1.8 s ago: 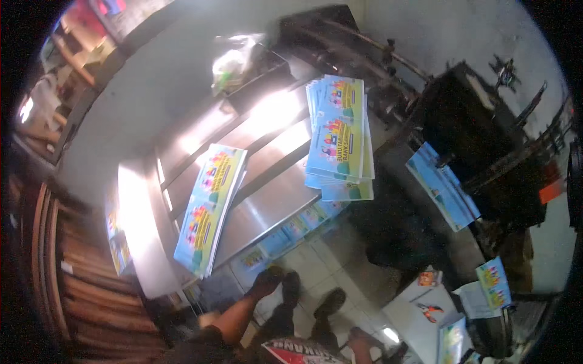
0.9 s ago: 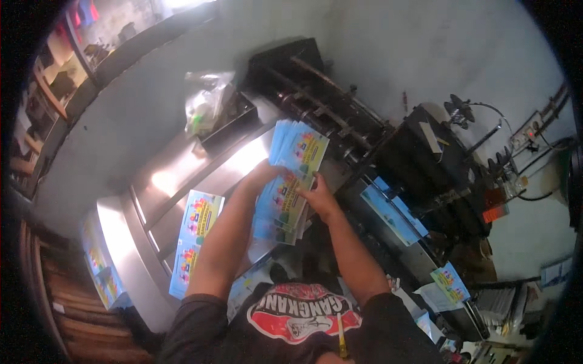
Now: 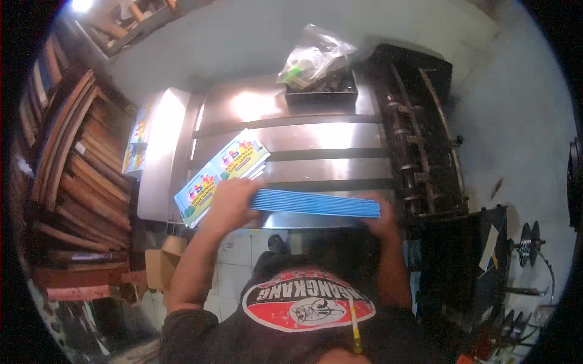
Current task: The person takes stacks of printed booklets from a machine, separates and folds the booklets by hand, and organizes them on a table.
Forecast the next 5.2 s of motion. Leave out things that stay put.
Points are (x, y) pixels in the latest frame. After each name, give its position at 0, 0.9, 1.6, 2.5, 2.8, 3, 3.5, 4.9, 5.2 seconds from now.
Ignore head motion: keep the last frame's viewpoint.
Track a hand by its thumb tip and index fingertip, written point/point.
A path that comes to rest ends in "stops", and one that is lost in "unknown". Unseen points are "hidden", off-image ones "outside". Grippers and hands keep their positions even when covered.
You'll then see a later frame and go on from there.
stack of blue booklets: (314, 204) (223, 182) (212, 185) (238, 204) (231, 200) (230, 203) (241, 189) (176, 331) (195, 354)
stack of blue booklets: (221, 176) hidden hidden (234, 182) (231, 179) (231, 182) (240, 167) hidden hidden
left hand: (262, 210)/(262, 192) (199, 202)/(193, 197) (196, 209)/(191, 202) (202, 229)/(199, 217) (205, 228)/(194, 210) (204, 230)/(192, 208) (212, 224)/(194, 196) (192, 355)/(194, 351) outside/(222, 363)
right hand: (356, 214)/(358, 201) (249, 153)/(257, 141) (240, 171)/(248, 149) (281, 172)/(281, 154) (277, 171)/(291, 141) (269, 168)/(276, 153) (289, 171)/(293, 163) (159, 308)/(154, 303) (171, 345)/(172, 345)

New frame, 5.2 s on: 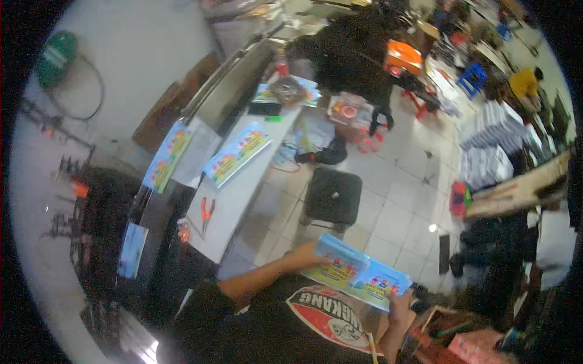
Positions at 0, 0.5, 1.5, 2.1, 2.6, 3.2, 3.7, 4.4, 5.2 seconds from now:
stack of blue booklets: (360, 273) (289, 231) (241, 235) (241, 219) (287, 198) (293, 180) (234, 160) (240, 161) (282, 205)
stack of blue booklets: hidden hidden (228, 232) (224, 218) (270, 192) (277, 173) (267, 117) hidden hidden
left hand: (331, 263)/(328, 251) (257, 247)/(255, 241) (196, 252)/(188, 259) (219, 252)/(210, 255) (272, 231)/(267, 225) (277, 203)/(270, 194) (216, 172)/(214, 174) (232, 180)/(217, 188) (292, 226)/(277, 226)
right hand: (389, 293)/(398, 280) (325, 212)/(326, 201) (327, 188)/(331, 185) (321, 161)/(318, 158) (302, 131)/(297, 128) (296, 158)/(284, 155) (279, 115)/(268, 106) (242, 155)/(237, 156) (297, 182)/(272, 179)

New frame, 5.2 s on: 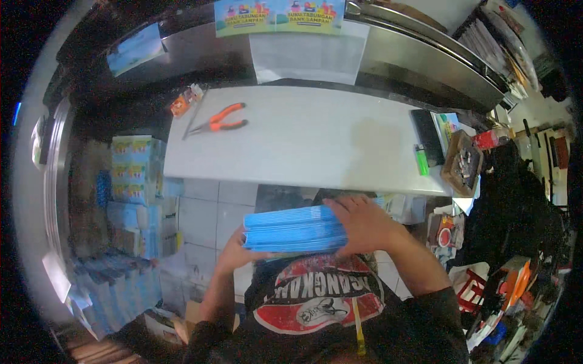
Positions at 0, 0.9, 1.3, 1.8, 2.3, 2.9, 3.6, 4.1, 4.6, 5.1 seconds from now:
stack of blue booklets: (296, 231) (342, 140) (350, 132) (360, 114) (334, 130) (327, 141) (340, 159) (353, 147) (340, 120) (341, 117)
left hand: (271, 255)/(265, 228) (283, 179)/(250, 124) (283, 163)/(255, 128) (252, 153)/(241, 129) (282, 187)/(259, 150) (282, 173)/(263, 147) (290, 153)/(272, 129) (297, 152)/(275, 132) (293, 157)/(270, 123) (285, 149)/(269, 124)
right hand: (341, 244)/(332, 202) (354, 176)/(348, 115) (392, 173)/(401, 120) (398, 152)/(406, 119) (384, 178)/(400, 142) (383, 168)/(390, 156) (386, 159)/(397, 142) (396, 163)/(408, 143) (380, 188)/(402, 144) (348, 193)/(352, 161)

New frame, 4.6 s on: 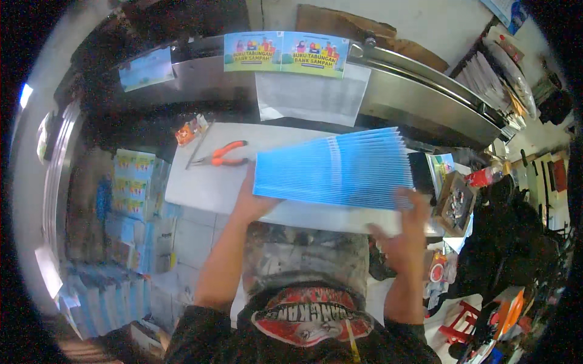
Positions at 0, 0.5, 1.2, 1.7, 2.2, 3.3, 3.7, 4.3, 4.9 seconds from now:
stack of blue booklets: (332, 171) (333, 170) (335, 161) (320, 193) (343, 197) (338, 194) stops
single blue booklet: hidden hidden hidden hidden hidden (342, 187) (353, 160) (432, 29) (300, 54)
left hand: (289, 196)/(270, 161) (283, 187)/(270, 162) (294, 183)/(281, 158) (289, 186)/(287, 179) (274, 174)/(262, 160) (274, 192)/(257, 165) (299, 219)/(288, 180) (295, 215)/(292, 185) (299, 215)/(282, 169)
right hand: (370, 230)/(393, 190) (339, 233)/(345, 204) (452, 241)/(458, 230) (438, 243)/(443, 228) (374, 193)/(368, 170) (362, 212)/(358, 191) (400, 149)/(391, 137) (465, 73)/(459, 56) (351, 231)/(357, 197)

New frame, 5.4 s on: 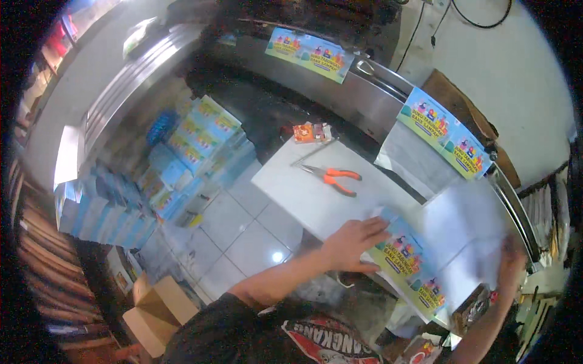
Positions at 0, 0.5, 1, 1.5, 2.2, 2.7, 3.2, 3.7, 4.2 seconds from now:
single blue booklet: (465, 232) (507, 198) (443, 136) (443, 136) (443, 136) (443, 136) (443, 136) (443, 136) hidden
single blue booklet: hidden hidden hidden (407, 263) (511, 203) (454, 142) stops
single blue booklet: hidden hidden hidden hidden hidden hidden (541, 170) (316, 55) (316, 55)
right hand: (506, 246)/(508, 236) (500, 236)/(503, 220) (405, 300)/(424, 271) (435, 295)/(436, 283) (506, 233)/(507, 217) (407, 300)/(425, 269) (538, 224)/(545, 209) (417, 293)/(435, 264) (482, 262)/(484, 250)

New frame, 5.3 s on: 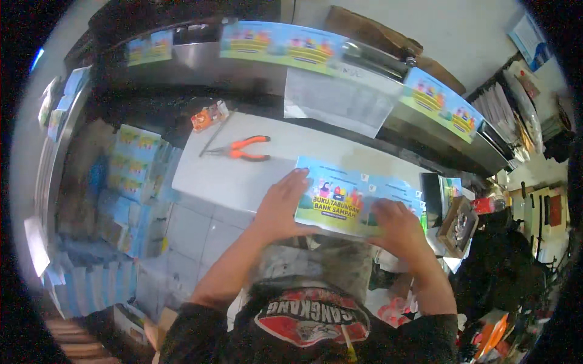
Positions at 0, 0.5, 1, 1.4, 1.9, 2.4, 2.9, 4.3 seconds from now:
stack of blue booklets: (357, 200) (357, 200) (357, 200) (357, 200) (357, 200) (357, 200) (357, 200) (339, 188)
single blue booklet: hidden (370, 180) (454, 112) (343, 58) stops
left hand: (317, 229)/(308, 178) (314, 226)/(300, 170) (323, 227)/(317, 176) (323, 221)/(314, 172) (327, 221)/(317, 174) (324, 217)/(318, 175) (319, 217)/(316, 179) (287, 168)/(281, 152)
right hand: (371, 241)/(377, 207) (438, 171)/(434, 160) (466, 140)/(466, 126) (389, 239)/(390, 214) (367, 245)/(367, 225) (367, 253)/(367, 238) (368, 273)/(367, 262) (385, 197)/(391, 183)

